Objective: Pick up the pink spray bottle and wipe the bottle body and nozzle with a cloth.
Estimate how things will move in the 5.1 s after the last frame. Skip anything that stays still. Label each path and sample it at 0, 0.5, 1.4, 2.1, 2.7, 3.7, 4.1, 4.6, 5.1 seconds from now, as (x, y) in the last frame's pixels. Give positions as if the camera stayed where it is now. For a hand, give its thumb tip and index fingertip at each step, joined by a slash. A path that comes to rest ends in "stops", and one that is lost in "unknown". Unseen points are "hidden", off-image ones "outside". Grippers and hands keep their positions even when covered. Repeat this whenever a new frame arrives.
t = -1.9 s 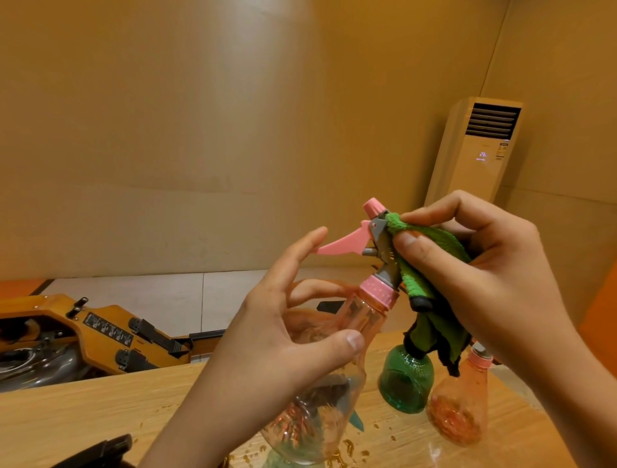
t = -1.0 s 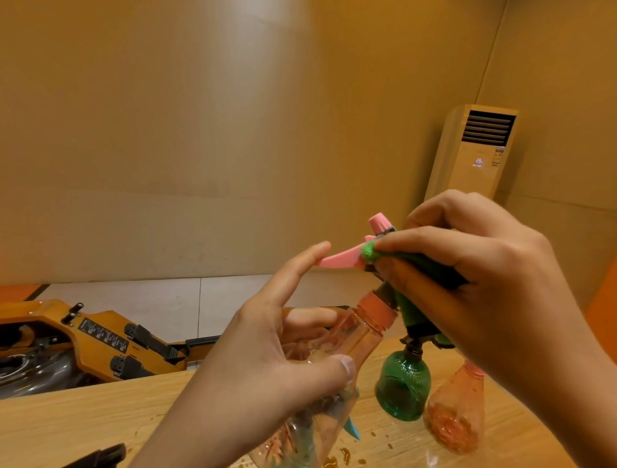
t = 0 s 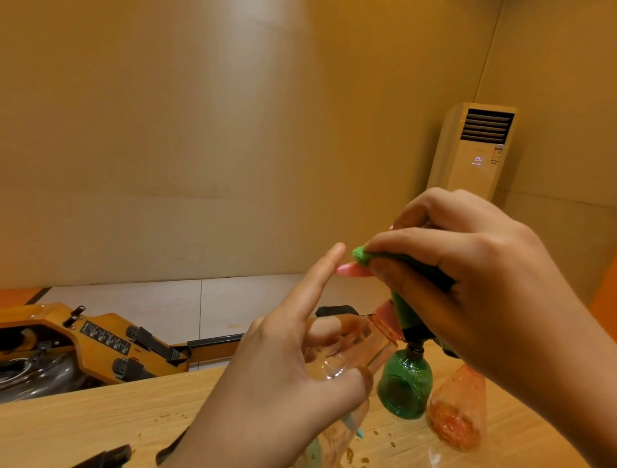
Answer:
pink spray bottle with grey head: hidden hidden (339, 355) (342, 353) (361, 364) (343, 376) (341, 371) (325, 359) (343, 364)
green cloth with black trim: (411, 297) (419, 305) (396, 326) (399, 335) (426, 340) (409, 354) (409, 347) (398, 379) (399, 345)
right hand: (379, 259)/(369, 250) (380, 261)/(363, 259) (364, 288)/(354, 266) (366, 296)/(358, 274) (387, 299)/(378, 279) (368, 313)/(358, 290) (373, 303)/(364, 283) (353, 326)/(344, 310) (367, 285)/(356, 271)

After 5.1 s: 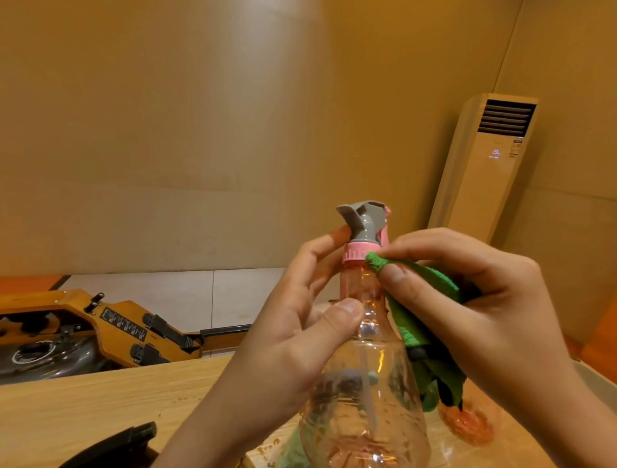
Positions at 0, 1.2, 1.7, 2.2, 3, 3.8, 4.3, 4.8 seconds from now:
pink spray bottle with grey head: (364, 349) (365, 349) (363, 355) (363, 351) (356, 341) (350, 333) (361, 338) (357, 334)
green cloth with black trim: (422, 333) (424, 345) (421, 345) (422, 347) (420, 356) (427, 358) (421, 345) (426, 360)
left hand: (361, 305)/(372, 233) (366, 315)/(368, 242) (373, 332)/(367, 242) (365, 325)/(359, 248) (357, 313)/(349, 234) (334, 295)/(331, 220) (344, 296)/(349, 230) (359, 296)/(351, 227)
right hand: (390, 273)/(378, 258) (391, 294)/(378, 276) (377, 290)/(375, 273) (389, 292)/(379, 275) (385, 298)/(374, 282) (382, 302)/(370, 289) (385, 291)/(382, 273) (382, 307)/(374, 284)

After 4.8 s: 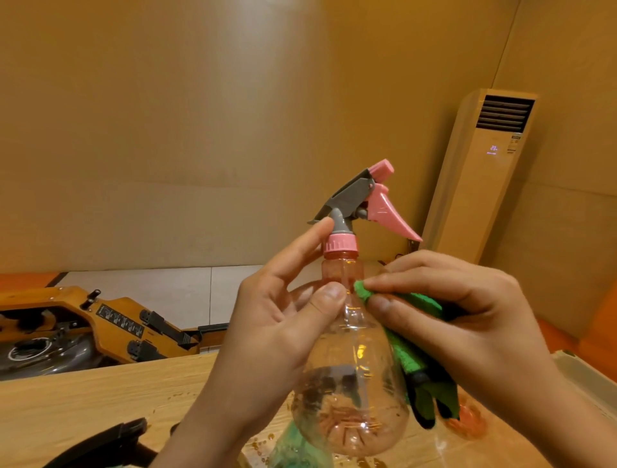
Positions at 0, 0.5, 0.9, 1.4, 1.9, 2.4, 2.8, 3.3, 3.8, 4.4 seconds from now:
pink spray bottle with grey head: (348, 330) (335, 314) (321, 299) (315, 288) (326, 284) (331, 286) (325, 284) (330, 281) (348, 282) (337, 278)
green cloth with black trim: (416, 355) (408, 366) (401, 375) (400, 351) (414, 340) (414, 340) (409, 355) (412, 338) (439, 332) (424, 359)
left hand: (350, 291)/(343, 222) (334, 278)/(320, 217) (314, 266)/(310, 223) (299, 256)/(302, 217) (316, 270)/(315, 214) (325, 269)/(325, 213) (320, 269)/(321, 216) (324, 285)/(329, 218) (344, 292)/(329, 209) (356, 290)/(333, 206)
right hand: (373, 302)/(365, 279) (371, 317)/(363, 296) (368, 326)/(359, 306) (381, 296)/(377, 278) (398, 283)/(391, 266) (375, 290)/(363, 276) (362, 292)/(356, 285) (383, 285)/(374, 271) (398, 270)/(389, 262) (375, 305)/(364, 293)

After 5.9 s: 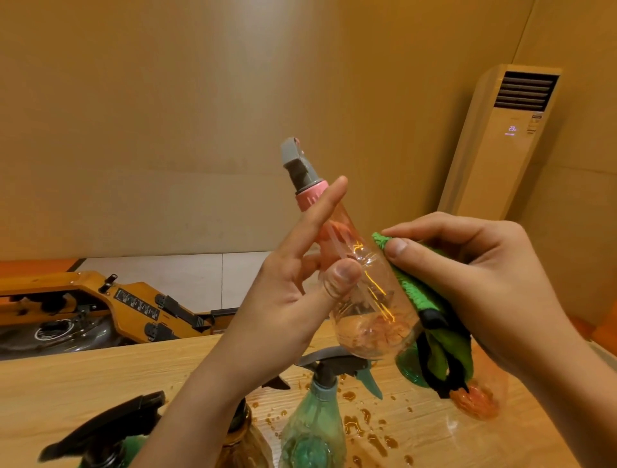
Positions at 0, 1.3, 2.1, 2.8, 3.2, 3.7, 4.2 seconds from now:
green cloth with black trim: (432, 314) (428, 311) (429, 326) (444, 310) (431, 333) (442, 314) (423, 332)
left hand: (353, 264)/(346, 180) (342, 287)/(336, 184) (360, 280)/(334, 177) (366, 287)/(348, 186) (373, 291)/(346, 181) (386, 286)/(349, 179) (380, 280)/(339, 177)
right hand: (397, 251)/(385, 242) (392, 250)/(382, 240) (394, 265)/(383, 254) (401, 242)/(398, 241) (396, 273)/(384, 261) (407, 254)/(397, 245) (389, 271)/(380, 259)

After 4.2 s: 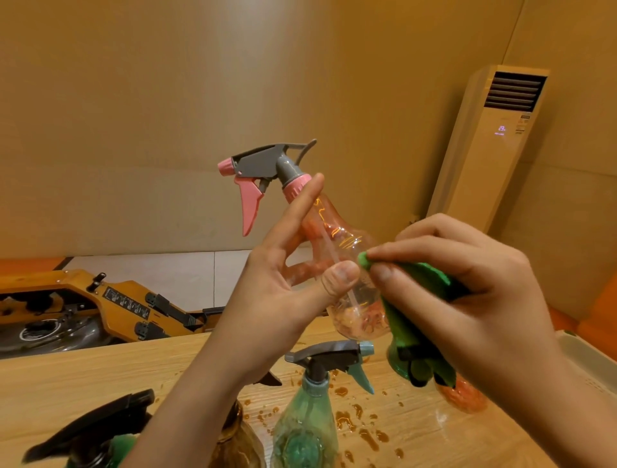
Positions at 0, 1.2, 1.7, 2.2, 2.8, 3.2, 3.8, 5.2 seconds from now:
pink spray bottle with grey head: (335, 249) (338, 246) (347, 246) (352, 234) (346, 239) (350, 245) (346, 232) (350, 233)
green cloth with black trim: (413, 326) (411, 329) (425, 306) (439, 295) (415, 325) (425, 311) (429, 300) (437, 299)
left hand: (370, 275)/(330, 171) (370, 269)/(343, 177) (354, 257)/(367, 205) (362, 266)/(362, 199) (359, 268)/(361, 199) (364, 264)/(359, 200) (373, 289)/(365, 194) (384, 273)/(384, 195)
right hand: (379, 266)/(371, 254) (378, 271)/(369, 261) (395, 241)/(388, 235) (406, 225)/(401, 218) (390, 275)/(379, 260) (405, 261)/(393, 247) (421, 236)/(414, 226) (426, 245)/(418, 232)

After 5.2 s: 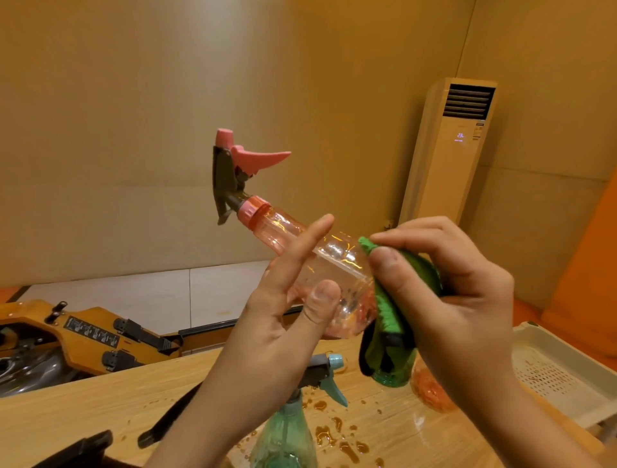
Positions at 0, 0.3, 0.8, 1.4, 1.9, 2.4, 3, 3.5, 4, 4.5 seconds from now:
pink spray bottle with grey head: (304, 253) (308, 247) (304, 249) (305, 250) (292, 247) (289, 249) (279, 244) (297, 244) (289, 241) (285, 248)
green cloth with black trim: (391, 311) (399, 307) (395, 311) (395, 317) (374, 328) (382, 310) (378, 304) (394, 295) (380, 316) (377, 307)
left hand: (338, 290)/(334, 214) (344, 304)/(349, 229) (351, 294)/(329, 213) (337, 302)/(320, 212) (328, 278)/(312, 209) (324, 304)/(314, 206) (323, 291)/(299, 190) (332, 313)/(317, 201) (339, 295)/(311, 201) (325, 284)/(306, 207)
right hand: (379, 259)/(370, 247) (389, 244)/(383, 236) (378, 253)/(373, 245) (380, 257)/(374, 250) (353, 281)/(345, 267) (370, 253)/(366, 247) (356, 254)/(357, 243) (377, 240)/(374, 238) (354, 265)/(354, 252) (361, 256)/(358, 244)

